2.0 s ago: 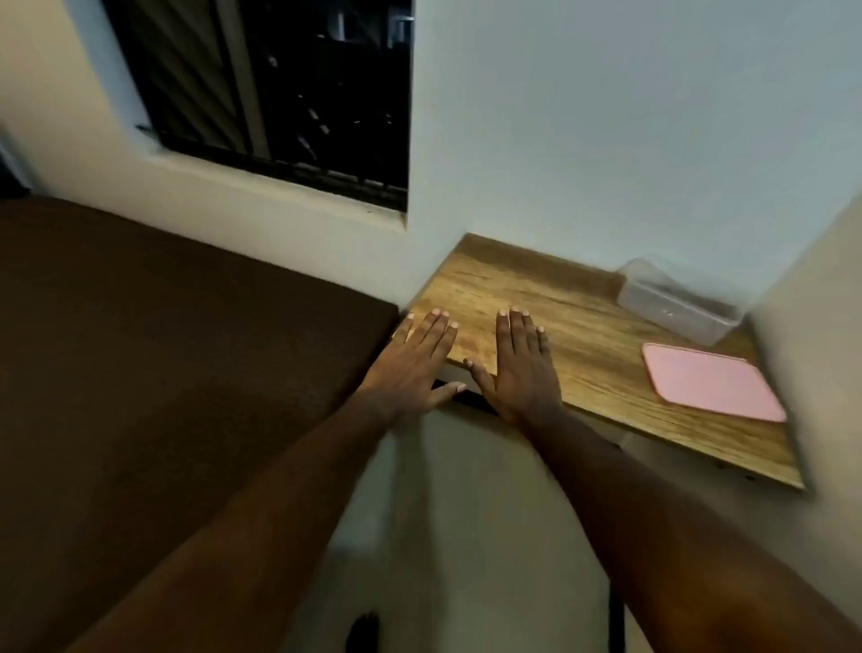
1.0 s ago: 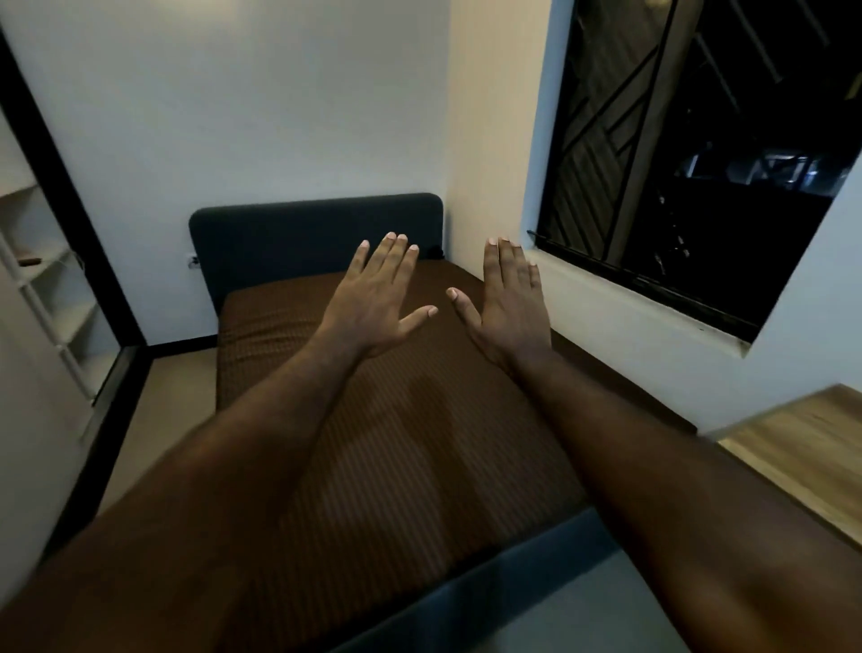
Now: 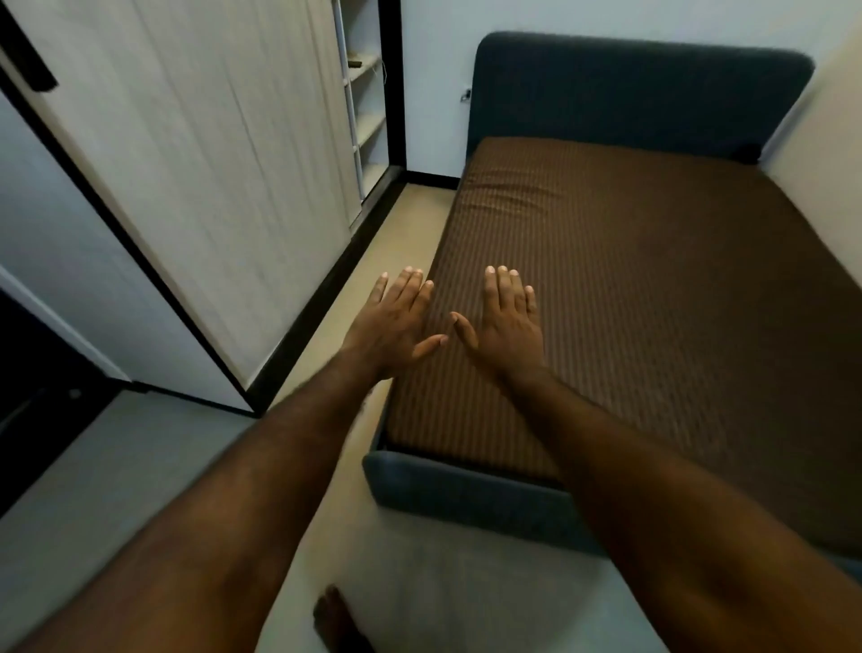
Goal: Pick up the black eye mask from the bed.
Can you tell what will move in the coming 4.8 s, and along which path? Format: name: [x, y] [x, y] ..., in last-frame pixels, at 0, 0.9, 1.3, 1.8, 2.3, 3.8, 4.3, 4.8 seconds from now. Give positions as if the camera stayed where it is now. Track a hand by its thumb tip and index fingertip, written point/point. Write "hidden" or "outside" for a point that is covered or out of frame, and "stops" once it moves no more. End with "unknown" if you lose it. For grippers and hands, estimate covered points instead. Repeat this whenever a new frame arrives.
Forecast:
left hand: [444, 332]/[423, 282] [294, 223]/[289, 189] [335, 173]/[332, 147] [380, 135]/[380, 116] [413, 100]/[418, 86] [551, 82]/[562, 77] [570, 97]/[581, 98] [614, 156]/[617, 159]
right hand: [455, 313]/[492, 271] [327, 227]/[367, 202] [361, 184]/[394, 166] [401, 139]/[429, 127] [424, 109]/[449, 103] [556, 86]/[576, 88] [585, 108]/[607, 107] [627, 171]/[644, 179]

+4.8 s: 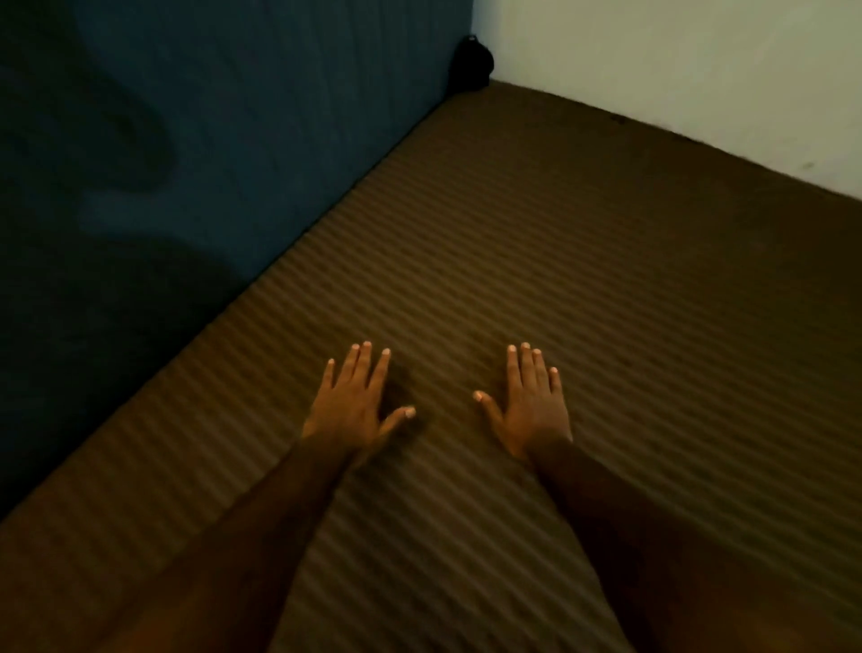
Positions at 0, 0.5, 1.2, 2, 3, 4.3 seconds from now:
black eye mask: [471, 66] [471, 66] [471, 66] [471, 66] [464, 152] [484, 393]
left hand: [415, 403]/[381, 356] [470, 287]/[449, 250] [478, 193]/[459, 162] [493, 104]/[473, 79] [492, 212]/[471, 189] [508, 501]/[506, 439]
right hand: [480, 390]/[516, 350] [503, 267]/[528, 237] [500, 190]/[519, 163] [510, 170]/[525, 145] [514, 169]/[528, 145] [472, 438]/[504, 397]

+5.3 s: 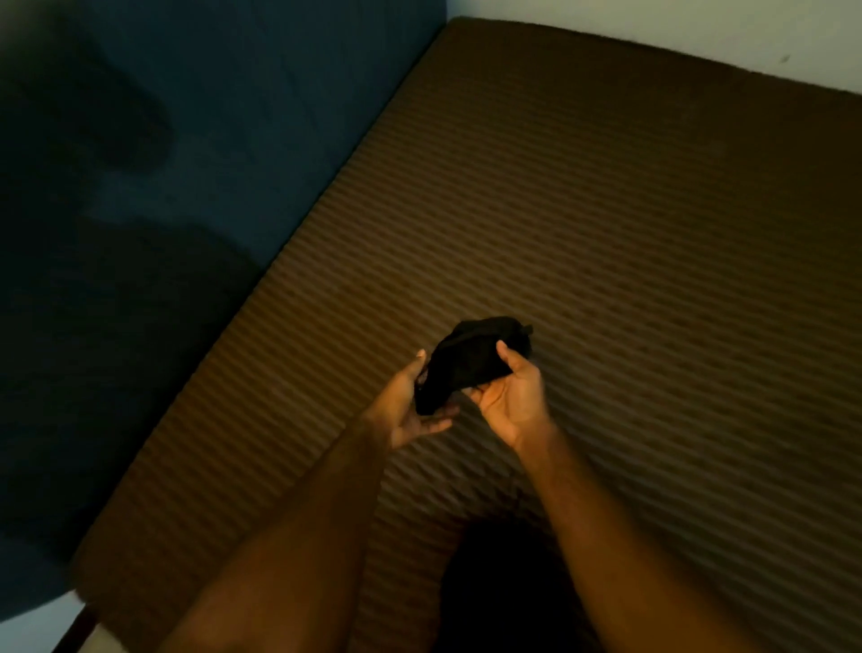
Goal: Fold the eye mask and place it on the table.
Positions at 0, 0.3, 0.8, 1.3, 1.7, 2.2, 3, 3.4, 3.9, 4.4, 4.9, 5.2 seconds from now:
black eye mask: [469, 357] [433, 409] outside outside outside outside hidden hidden hidden hidden hidden hidden
left hand: [426, 355]/[451, 374] [384, 394]/[386, 387] [193, 594]/[205, 572] outside outside outside unknown
right hand: [496, 348]/[473, 342] [477, 393]/[463, 380] [335, 644]/[347, 592] outside outside outside unknown

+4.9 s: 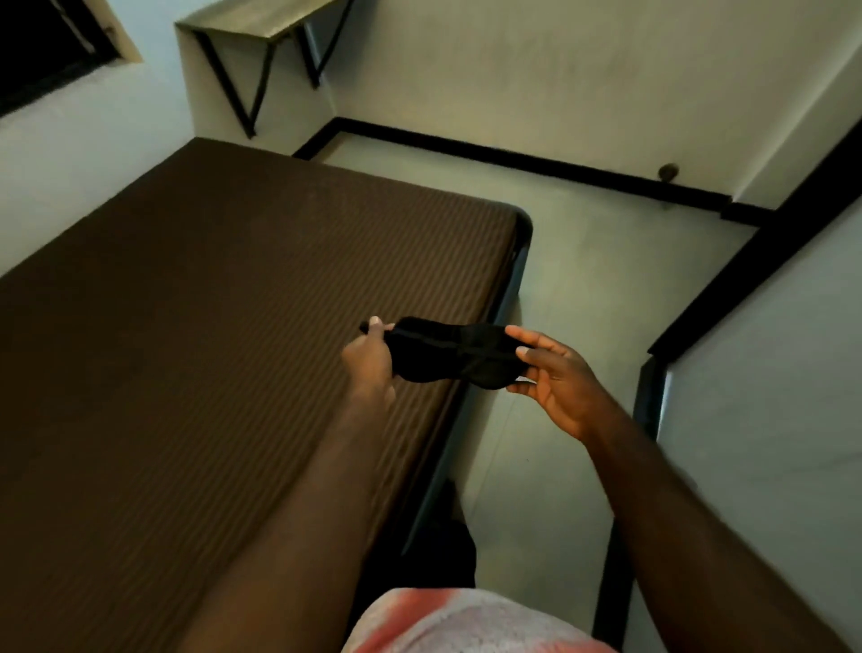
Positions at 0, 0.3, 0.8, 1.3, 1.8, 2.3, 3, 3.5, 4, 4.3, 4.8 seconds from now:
black eye mask: [455, 351] [482, 267] [523, 181] [607, 123] [630, 81] [600, 23] [532, 2] outside outside outside outside
left hand: [381, 321]/[400, 332] [407, 239]/[429, 253] [478, 163]/[481, 173] [549, 104]/[562, 117] [586, 67]/[599, 88] [569, 24]/[570, 23] [503, 5]/[501, 2] [449, 0]/[449, 1] [374, 0]/[374, 1] [337, 2]/[339, 1] outside
right hand: [518, 353]/[506, 332] [537, 263]/[534, 249] [568, 177]/[571, 174] [652, 114]/[654, 112] [668, 65]/[669, 63] [632, 15]/[634, 12] outside outside outside outside outside

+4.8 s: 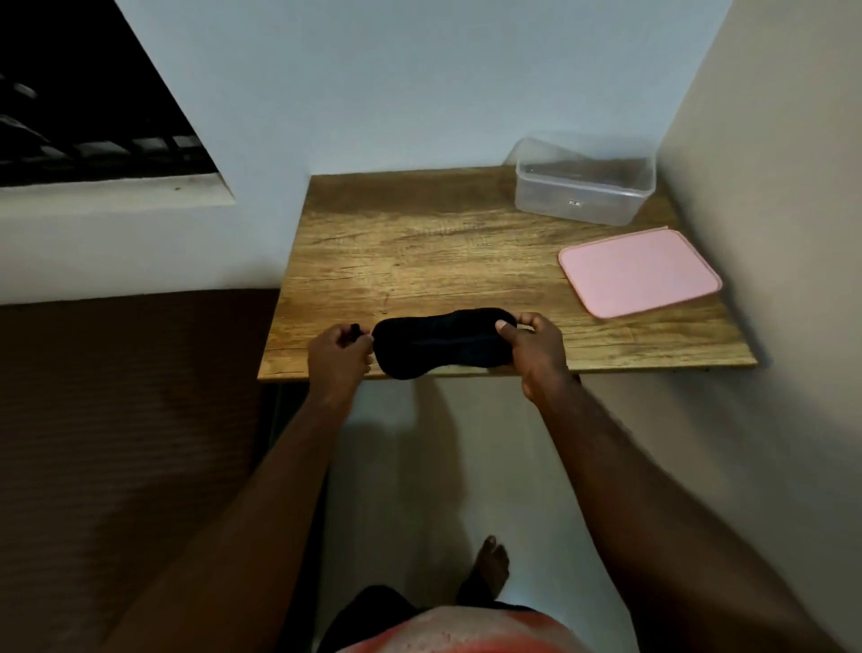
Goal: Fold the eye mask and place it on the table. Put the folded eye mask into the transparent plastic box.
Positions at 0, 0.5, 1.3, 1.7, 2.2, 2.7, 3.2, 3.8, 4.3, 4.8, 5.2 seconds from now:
black eye mask: [443, 341] [431, 318] [441, 321] [435, 321] [434, 319] stops
left hand: [367, 338]/[370, 333] [360, 302]/[350, 298] [405, 330]/[409, 312] [401, 328]/[406, 311] [375, 324]/[376, 314] [379, 326]/[384, 320] [383, 331]/[383, 322] [378, 331]/[379, 325] [382, 326]/[375, 332] [379, 326]/[371, 315] [379, 325]/[366, 309]
right hand: [498, 324]/[505, 319] [493, 294]/[503, 296] [463, 306]/[496, 283] [419, 325]/[436, 293] [394, 324]/[393, 314] [376, 313]/[383, 326] [392, 311]/[395, 326] [394, 313]/[398, 328] [397, 320]/[404, 330] [373, 332]/[390, 310] [377, 345]/[396, 306]

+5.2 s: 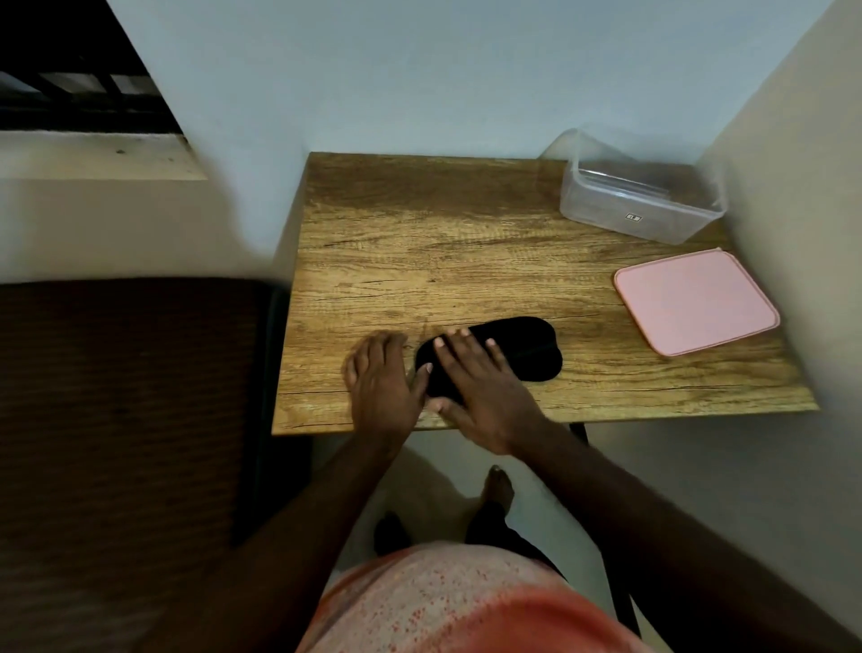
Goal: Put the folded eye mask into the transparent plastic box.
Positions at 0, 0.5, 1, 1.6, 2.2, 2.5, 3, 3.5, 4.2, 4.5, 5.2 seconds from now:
black eye mask: [489, 353] [485, 355] [490, 354] [452, 365] [448, 361] [449, 361] [449, 363] [449, 363] [453, 371] [452, 370] [459, 370]
left hand: [423, 363]/[401, 339] [426, 364]/[412, 339] [425, 381]/[428, 368] [434, 404]/[434, 377] [425, 400]/[423, 389] [426, 400]/[425, 389] [423, 386]/[423, 374] [422, 364]/[412, 348] [433, 366]/[423, 370] [428, 360]/[422, 348] [431, 358]/[434, 353]
right hand: [433, 398]/[443, 340] [544, 334]/[563, 321] [549, 349]/[550, 343] [460, 352]/[464, 326] [433, 363]/[435, 342] [430, 363]/[434, 340] [442, 383]/[433, 346] [435, 376]/[437, 339] [443, 381]/[456, 330] [446, 382]/[464, 333] [457, 386]/[488, 337]

